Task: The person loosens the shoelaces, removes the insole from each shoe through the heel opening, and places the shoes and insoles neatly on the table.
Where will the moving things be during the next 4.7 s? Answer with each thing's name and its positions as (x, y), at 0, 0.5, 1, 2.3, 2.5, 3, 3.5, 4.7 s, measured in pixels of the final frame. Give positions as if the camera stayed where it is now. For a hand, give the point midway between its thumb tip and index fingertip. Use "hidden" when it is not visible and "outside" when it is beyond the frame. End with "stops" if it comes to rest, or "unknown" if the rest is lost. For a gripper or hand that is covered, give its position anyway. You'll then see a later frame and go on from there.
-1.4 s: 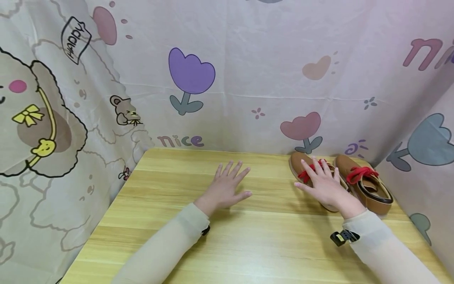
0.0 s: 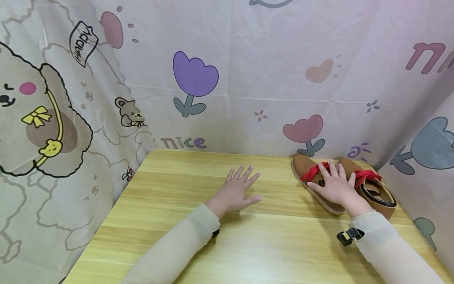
brown leather shoe: (319, 183) (319, 183) (319, 183) (319, 183) (318, 183) (318, 183) (317, 184) (310, 192)
red shoelace: (312, 172) (312, 172) (312, 172) (312, 172) (312, 172) (312, 172) (312, 171) (304, 180)
right hand: (311, 173) (314, 172) (319, 171) (321, 173) (321, 176) (320, 177) (319, 179) (310, 186)

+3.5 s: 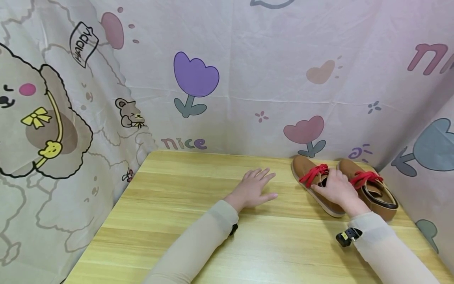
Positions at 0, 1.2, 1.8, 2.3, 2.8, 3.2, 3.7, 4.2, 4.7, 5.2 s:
brown leather shoe: (319, 185) (311, 193) (308, 196) (306, 197) (304, 198) (302, 199) (295, 199) (288, 200) stops
red shoelace: (314, 174) (306, 182) (303, 186) (300, 188) (298, 190) (296, 191) (291, 192) (285, 193) stops
right hand: (320, 180) (311, 188) (308, 191) (304, 193) (302, 195) (300, 195) (294, 197) (287, 198) (284, 198) (290, 196)

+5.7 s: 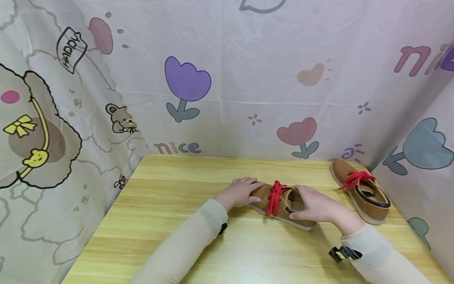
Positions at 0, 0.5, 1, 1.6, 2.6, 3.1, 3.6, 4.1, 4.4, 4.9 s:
brown leather shoe: (279, 203) (270, 203) (262, 203) (259, 204) (250, 206) stops
red shoelace: (275, 196) (267, 196) (258, 197) (256, 199) (246, 200) stops
left hand: (259, 193) (249, 195) (240, 197) (238, 199) (227, 202) stops
right hand: (289, 202) (280, 201) (271, 201) (275, 202) (264, 203) (261, 203) (257, 193) (240, 185) (234, 187) (241, 189)

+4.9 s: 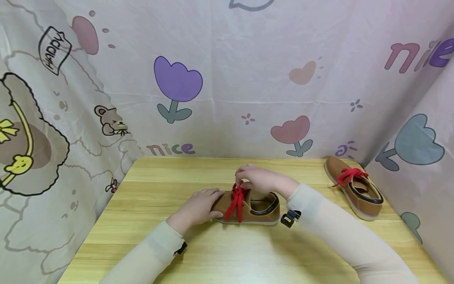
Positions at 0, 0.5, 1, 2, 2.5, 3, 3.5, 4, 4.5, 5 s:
red shoelace: (238, 199) (238, 199) (237, 201) (241, 195) (245, 193) (242, 197) stops
right hand: (235, 189) (236, 187) (231, 191) (247, 174) (267, 166) (268, 173) (256, 182) (248, 186) (244, 190) (245, 191)

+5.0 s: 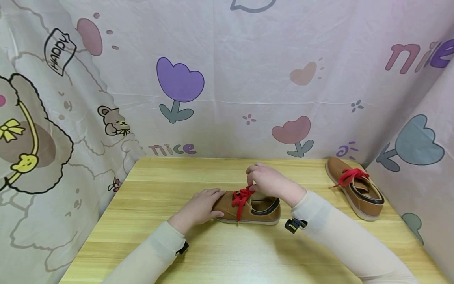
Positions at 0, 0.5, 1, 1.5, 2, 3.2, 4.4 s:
right hand: (246, 190) (251, 185) (259, 171) (262, 164) (257, 174) (241, 197) (242, 192)

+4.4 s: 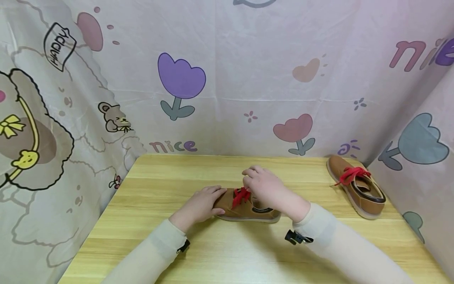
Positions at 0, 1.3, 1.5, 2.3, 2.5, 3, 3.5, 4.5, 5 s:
red shoelace: (242, 196) (254, 186) (255, 185) (253, 189) (253, 189) (253, 189) (252, 189) (251, 189) (257, 186)
right hand: (244, 190) (276, 157) (282, 153) (283, 163) (277, 168) (269, 176) (262, 185) (260, 190) (273, 173)

